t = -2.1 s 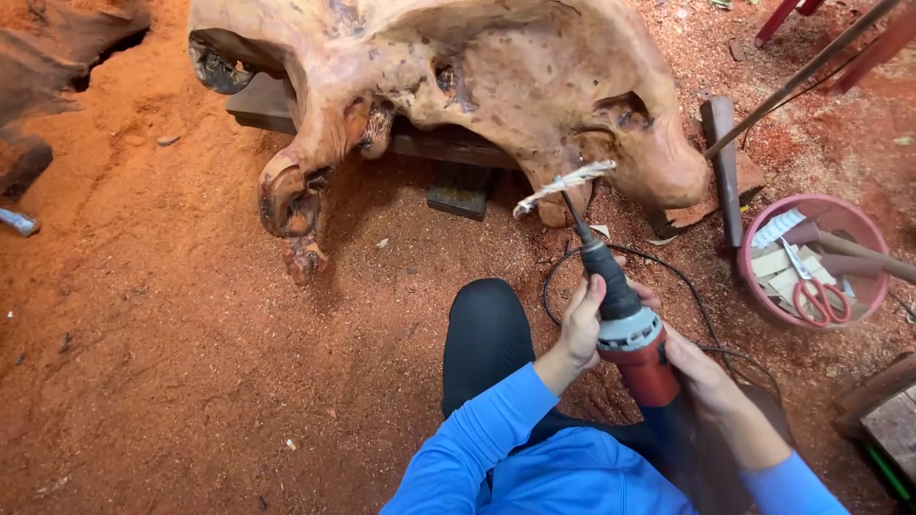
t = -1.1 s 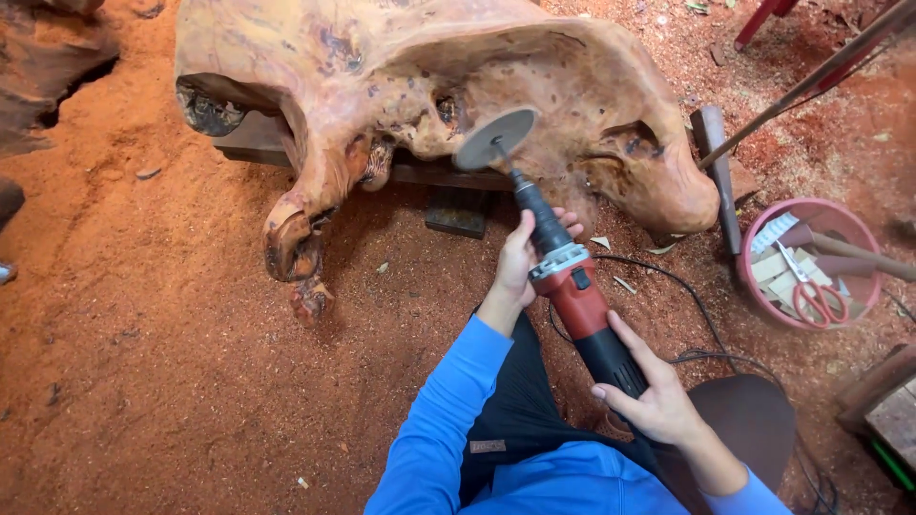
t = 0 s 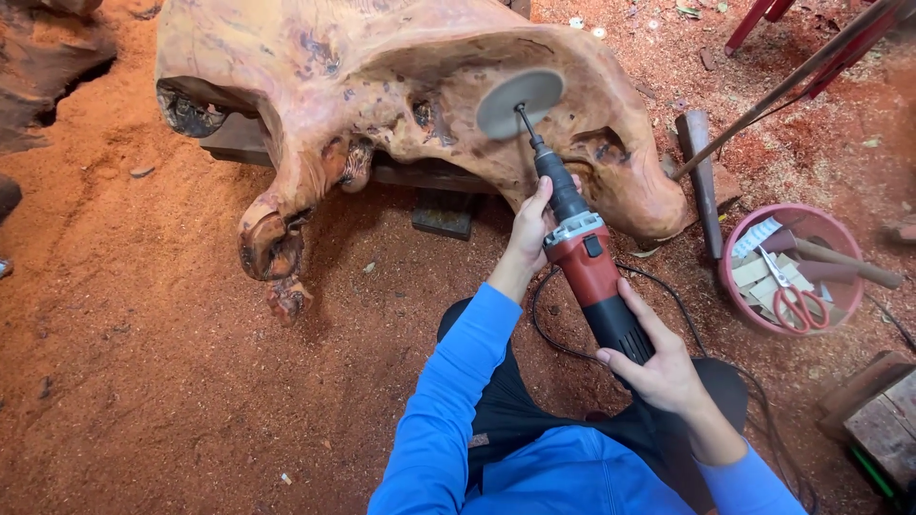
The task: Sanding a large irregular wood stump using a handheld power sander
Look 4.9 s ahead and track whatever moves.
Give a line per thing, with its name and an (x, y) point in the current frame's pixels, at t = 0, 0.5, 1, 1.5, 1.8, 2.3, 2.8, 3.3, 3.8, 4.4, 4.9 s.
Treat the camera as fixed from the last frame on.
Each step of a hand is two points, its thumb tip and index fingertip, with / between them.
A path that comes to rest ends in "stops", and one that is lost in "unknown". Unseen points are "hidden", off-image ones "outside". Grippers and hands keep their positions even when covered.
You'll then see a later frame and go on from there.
red and black power sander with sanding disc: (574, 233) (568, 224) (573, 218) (540, 201) (523, 208) (556, 267) (550, 285) (570, 309) (575, 316) (568, 302) (590, 304)
left hand: (550, 173)/(573, 181) (537, 170)/(564, 173) (540, 163)/(568, 165) (503, 153)/(533, 151) (485, 168)/(516, 160) (517, 226)/(552, 218) (510, 246)/(549, 245) (532, 268)/(571, 270) (535, 274)/(581, 280) (527, 262)/(573, 265) (547, 257)/(593, 262)
right hand: (600, 354)/(621, 281) (603, 343)/(619, 267) (612, 340)/(623, 261) (589, 319)/(591, 244) (575, 318)/(572, 244) (614, 378)/(605, 307) (614, 386)/(600, 317) (631, 421)/(623, 348) (641, 429)/(630, 356) (630, 412)/(618, 339) (653, 424)/(644, 352)

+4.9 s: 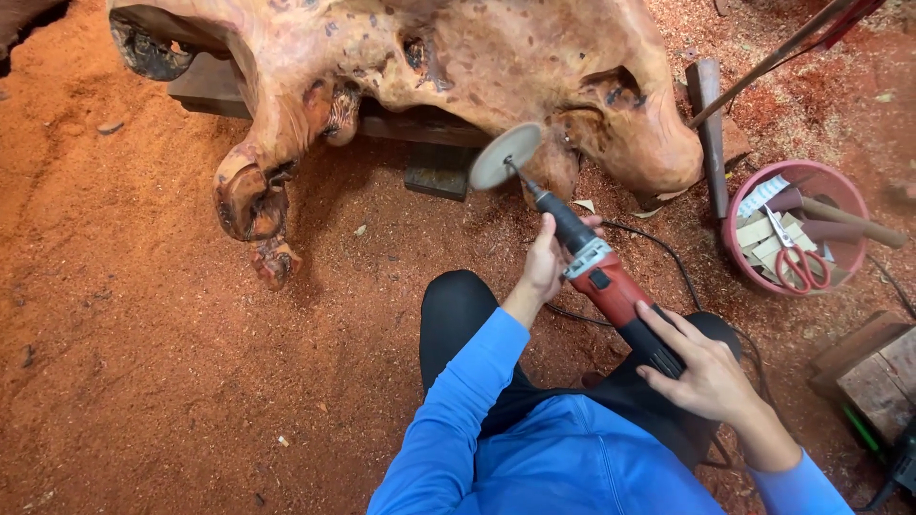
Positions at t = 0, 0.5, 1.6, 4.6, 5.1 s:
red and black power sander with sanding disc: (587, 259) (608, 305) (643, 300) outside outside
left hand: (544, 212)/(590, 217) (562, 251)/(604, 249) (583, 238)/(601, 246) unknown
right hand: (645, 375)/(640, 306) (620, 323)/(615, 318) (653, 372)/(645, 299) outside outside

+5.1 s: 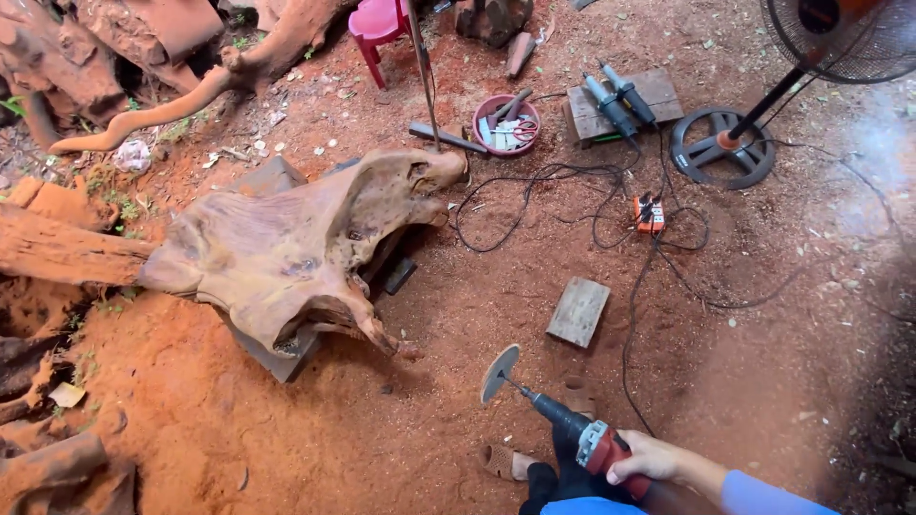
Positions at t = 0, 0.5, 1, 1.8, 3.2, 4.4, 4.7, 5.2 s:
red and black power sander with sanding disc: (591, 442) (603, 416) (548, 330) (401, 340) (340, 253) (358, 287) (360, 289) (377, 292)
right hand: (613, 479)/(596, 458) (621, 445)/(615, 429) (570, 358)/(555, 336) (400, 326)/(398, 329) (394, 258)/(363, 236) (411, 278)/(378, 269) (414, 284)/(381, 273) (425, 298)/(397, 277)

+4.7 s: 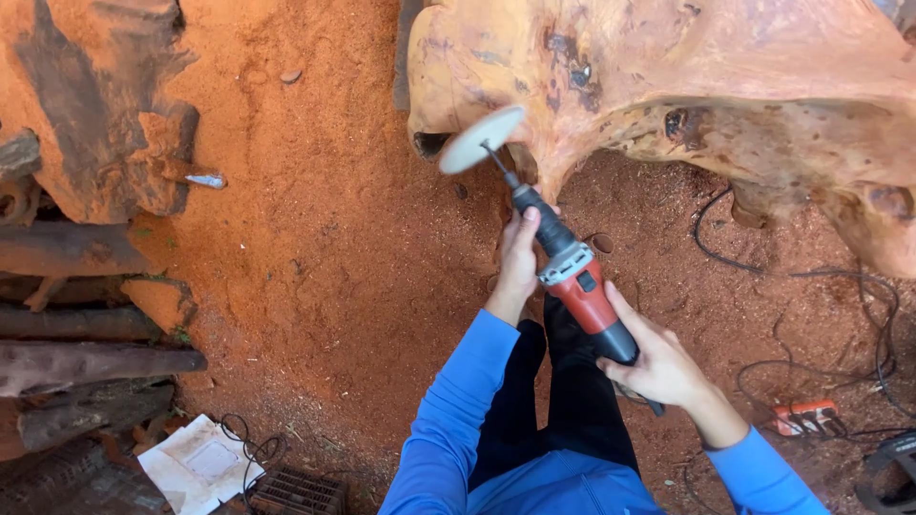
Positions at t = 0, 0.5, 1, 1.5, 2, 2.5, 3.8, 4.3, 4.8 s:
red and black power sander with sanding disc: (567, 265) (573, 278) (584, 279) (586, 283) (572, 271) (553, 274) (470, 237) (476, 244) (485, 249)
left hand: (534, 206)/(550, 200) (555, 218)/(565, 213) (569, 217)/(573, 216) (578, 221)/(578, 219) (555, 208)/(563, 204) (528, 212)/(540, 205) (433, 187)/(451, 166) (439, 195)/(456, 173) (448, 198)/(464, 175)
right hand: (604, 367)/(608, 282) (587, 380)/(609, 302) (586, 383)/(616, 303) (584, 387)/(616, 310) (582, 375)/(607, 292) (573, 375)/(590, 290) (510, 339)/(509, 253) (516, 345)/(514, 260) (517, 350)/(518, 265)

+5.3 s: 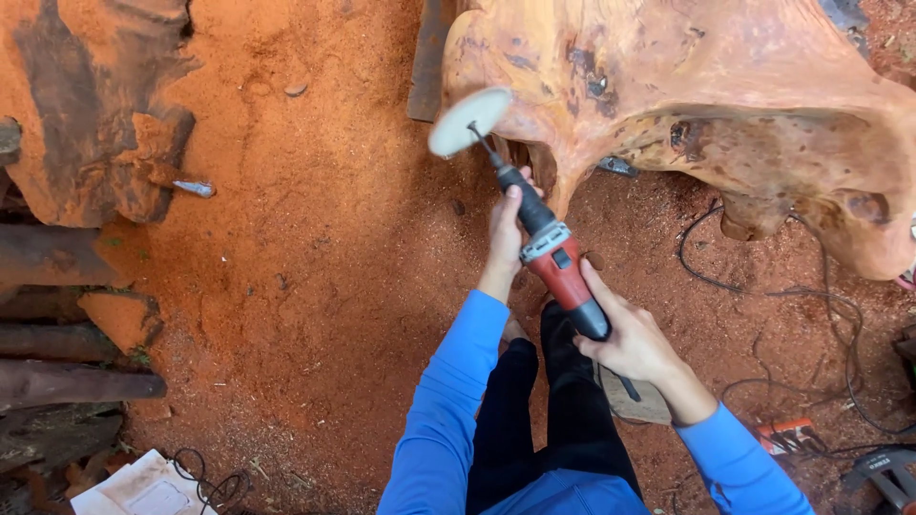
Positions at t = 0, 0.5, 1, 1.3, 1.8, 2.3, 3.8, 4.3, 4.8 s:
red and black power sander with sanding disc: (545, 242) (573, 248) (606, 251) (583, 225) (594, 234) (555, 204) (541, 196) (533, 159) (573, 189)
left hand: (517, 184)/(534, 176) (547, 187)/(561, 183) (588, 186)/(598, 181) (554, 161)/(567, 157) (561, 173)/(576, 170) (521, 145)/(540, 139) (517, 136)/(535, 132) (501, 90)/(521, 93) (547, 125)/(562, 123)
right hand: (571, 346)/(582, 259) (593, 353)/(609, 270) (616, 360)/(640, 275) (611, 334)/(624, 247) (630, 341)/(634, 254) (597, 313)/(598, 223) (573, 313)/(581, 220) (585, 273)/(579, 176) (620, 303)/(617, 209)

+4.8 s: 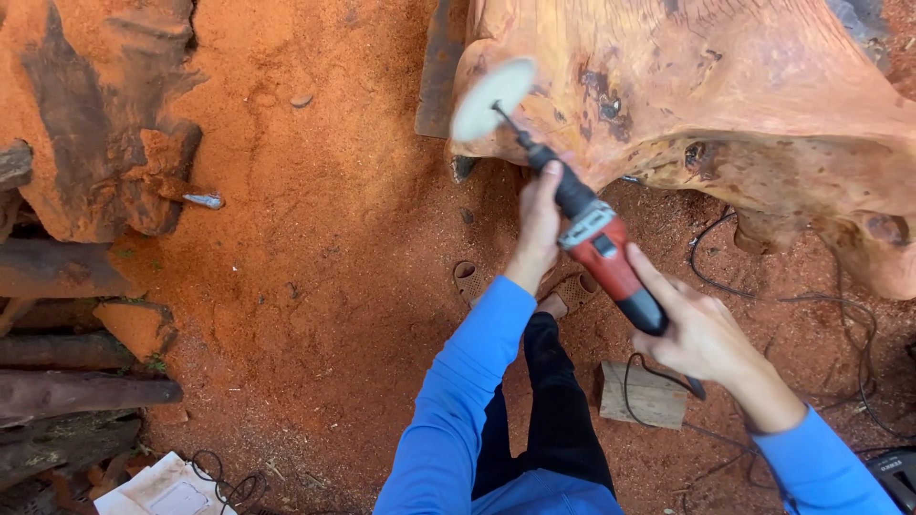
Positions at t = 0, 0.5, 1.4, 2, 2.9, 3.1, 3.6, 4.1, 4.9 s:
red and black power sander with sanding disc: (587, 226) (614, 242) (648, 264) (647, 255) (630, 273) (623, 246) (654, 241) (656, 248) (640, 208)
left hand: (560, 165)/(574, 159) (591, 177)/(600, 174) (636, 197)/(641, 198) (626, 192)/(631, 192) (622, 212)/(628, 207) (603, 189)/(610, 185) (634, 185)/(640, 188) (636, 191)/(639, 195) (617, 149)/(619, 154)
right hand: (636, 340)/(632, 246) (648, 362)/(655, 268) (672, 382)/(691, 293) (662, 374)/(683, 288) (646, 386)/(665, 302) (645, 365)/(659, 281) (701, 359)/(703, 272) (717, 367)/(709, 276) (705, 328)/(694, 233)

